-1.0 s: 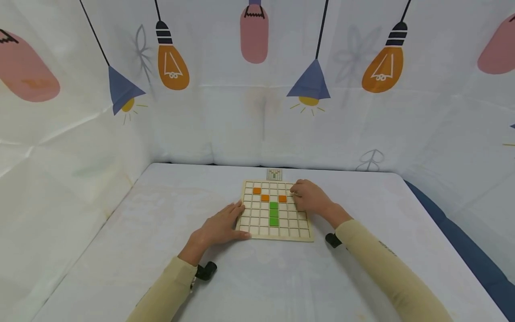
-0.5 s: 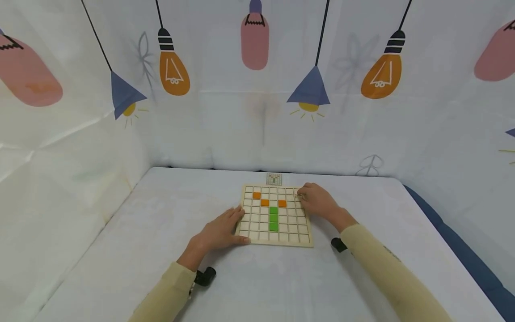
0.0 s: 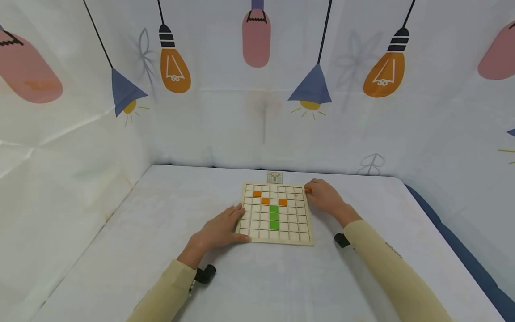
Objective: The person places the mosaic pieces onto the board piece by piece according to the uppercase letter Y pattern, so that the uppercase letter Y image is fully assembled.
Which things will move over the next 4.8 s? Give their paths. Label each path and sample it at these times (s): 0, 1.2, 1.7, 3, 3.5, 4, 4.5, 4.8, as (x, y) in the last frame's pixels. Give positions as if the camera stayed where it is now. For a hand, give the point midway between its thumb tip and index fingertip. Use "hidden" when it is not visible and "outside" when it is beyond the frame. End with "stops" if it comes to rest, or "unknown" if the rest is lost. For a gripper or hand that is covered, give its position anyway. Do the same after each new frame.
small orange square mosaic tile: (308, 191) (309, 189) (309, 190) (305, 191) (298, 193) (295, 195) stops
right hand: (308, 192) (311, 192) (311, 191) (307, 194) (300, 196) (296, 197) (292, 197) (291, 197)

